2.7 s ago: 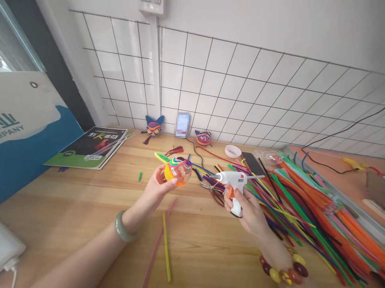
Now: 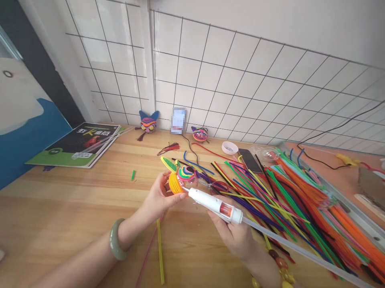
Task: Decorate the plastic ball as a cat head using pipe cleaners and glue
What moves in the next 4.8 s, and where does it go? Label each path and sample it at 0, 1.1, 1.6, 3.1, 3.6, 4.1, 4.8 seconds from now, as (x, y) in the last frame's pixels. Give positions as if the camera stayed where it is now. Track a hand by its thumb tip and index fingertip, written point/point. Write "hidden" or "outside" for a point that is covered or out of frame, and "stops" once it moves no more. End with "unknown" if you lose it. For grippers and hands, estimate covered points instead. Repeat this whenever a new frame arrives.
plastic ball cat head with green ears: (183, 179) (183, 180) (183, 180) (159, 161) (160, 161) (162, 162) (168, 168)
white hot glue gun: (216, 207) (214, 208) (214, 209) (201, 208) (197, 209) stops
left hand: (186, 193)/(174, 175) (186, 194)/(175, 174) (186, 193)/(175, 175) (161, 165)/(154, 159) (161, 166)/(157, 159) (162, 168)/(157, 161) (170, 174)/(170, 163)
right hand: (212, 210)/(211, 200) (210, 211)/(210, 196) (211, 212)/(210, 198) (203, 215)/(202, 212) (227, 170)/(225, 174) (199, 150)/(201, 146) (216, 149)/(212, 154)

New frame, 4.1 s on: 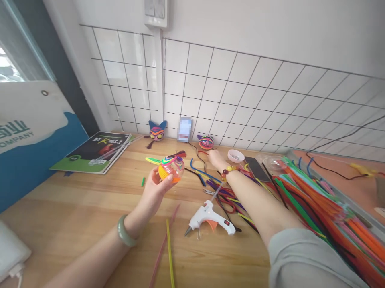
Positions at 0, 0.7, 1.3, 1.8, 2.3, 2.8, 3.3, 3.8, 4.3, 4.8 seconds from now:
plastic ball cat head with green ears: (171, 169) (178, 175) (184, 181) stops
long red pipe cleaner: (227, 163) (220, 159) (197, 184) (193, 189) (193, 188) (194, 187) stops
left hand: (173, 175)/(167, 168) (181, 181)/(179, 170) (188, 189)/(186, 176) (190, 192)/(185, 178) (192, 193)/(185, 177) (189, 190)/(183, 178) stops
right hand: (205, 158)/(207, 154) (223, 157)/(219, 162) (203, 185)/(199, 186) (202, 188)/(197, 189) (203, 189)/(198, 191) (203, 190)/(197, 187) (204, 192)/(195, 187) stops

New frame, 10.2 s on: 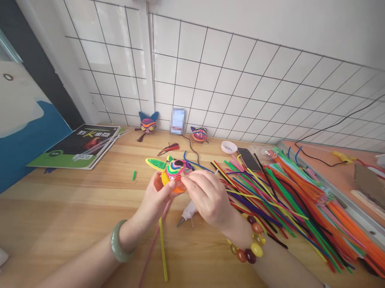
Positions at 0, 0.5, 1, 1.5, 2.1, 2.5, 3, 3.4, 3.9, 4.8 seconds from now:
long red pipe cleaner: (180, 175) (180, 175) (180, 175) (180, 175) (180, 175) (179, 173) (193, 183) stops
right hand: (189, 186)/(182, 180) (188, 185)/(180, 178) (189, 186)/(179, 179) (188, 187)/(180, 179) (188, 187)/(179, 179) (188, 185)/(178, 178) (188, 184)/(176, 177) stops

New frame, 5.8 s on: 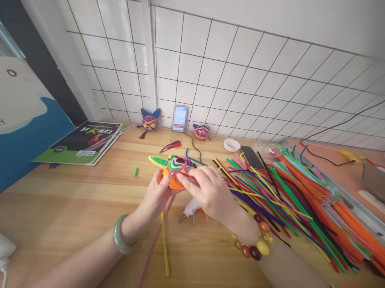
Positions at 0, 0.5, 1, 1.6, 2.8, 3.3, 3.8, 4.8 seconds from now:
plastic ball cat head with green ears: (178, 171) (175, 173) (172, 172) (164, 162) (176, 176) (170, 171) (176, 176) (179, 176)
long red pipe cleaner: (192, 178) (185, 177) (192, 179) (203, 199) (210, 242) (219, 205) (187, 191) (181, 180)
left hand: (172, 172)/(175, 168) (177, 172)/(175, 167) (172, 170)/(171, 165) (160, 165)/(158, 156) (169, 174)/(177, 169) (161, 167)/(174, 162) (173, 173)/(178, 170) (177, 178)/(180, 170)
right hand: (189, 182)/(178, 176) (191, 179)/(181, 169) (188, 180)/(184, 172) (203, 200)/(198, 209) (182, 203)/(176, 194) (222, 188)/(211, 187) (183, 192)/(178, 182) (187, 187)/(179, 179)

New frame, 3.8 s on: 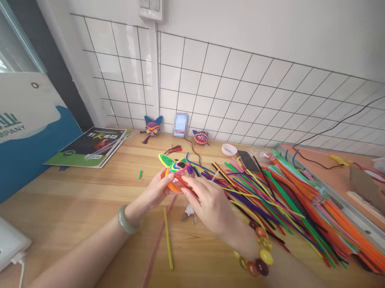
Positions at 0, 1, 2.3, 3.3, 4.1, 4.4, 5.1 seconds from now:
plastic ball cat head with green ears: (179, 176) (182, 176) (168, 167) (174, 172) (171, 163) stops
white hot glue gun: (191, 209) (191, 209) (202, 202) (227, 194) (207, 207) (195, 215) (212, 201)
long red pipe cleaner: (188, 188) (183, 179) (215, 210) (201, 223) (206, 232) (180, 233) (203, 223)
left hand: (176, 173)/(180, 170) (179, 177)/(182, 171) (156, 166)/(168, 161) (168, 179)/(174, 165) (175, 173)/(168, 155) (176, 174)/(168, 159) (169, 171)/(167, 161)
right hand: (185, 189)/(180, 181) (189, 185)/(182, 178) (208, 196)/(208, 199) (219, 201)/(214, 199) (197, 217)/(189, 207) (187, 231)/(185, 197) (205, 207)/(203, 192)

